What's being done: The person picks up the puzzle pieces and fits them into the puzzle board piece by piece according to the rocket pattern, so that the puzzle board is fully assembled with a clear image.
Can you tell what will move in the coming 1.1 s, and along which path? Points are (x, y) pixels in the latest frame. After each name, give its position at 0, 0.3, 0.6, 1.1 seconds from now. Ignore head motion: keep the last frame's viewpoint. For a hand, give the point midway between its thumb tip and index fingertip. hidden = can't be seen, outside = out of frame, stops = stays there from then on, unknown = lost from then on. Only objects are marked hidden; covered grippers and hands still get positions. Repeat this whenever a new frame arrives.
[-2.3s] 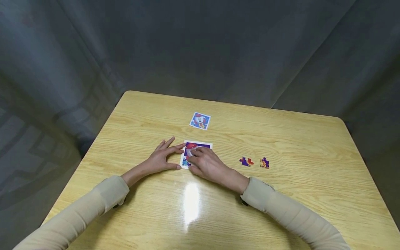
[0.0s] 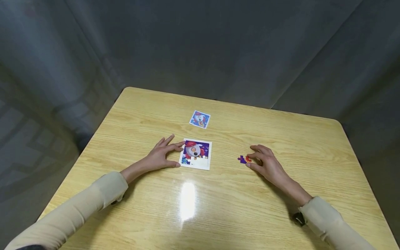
purple and red puzzle piece: (244, 160) (244, 160) (243, 159) (231, 157)
right hand: (251, 163) (250, 163) (249, 163) (237, 160)

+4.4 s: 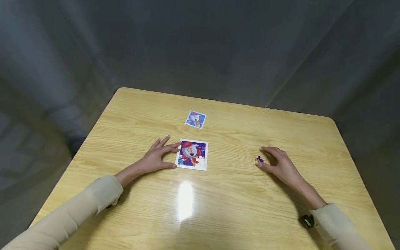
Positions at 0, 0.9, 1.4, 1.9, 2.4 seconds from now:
purple and yellow puzzle piece: (259, 161) (260, 160) (260, 160) (258, 161) (232, 160)
right hand: (262, 157) (263, 161) (264, 161) (261, 163) (235, 162)

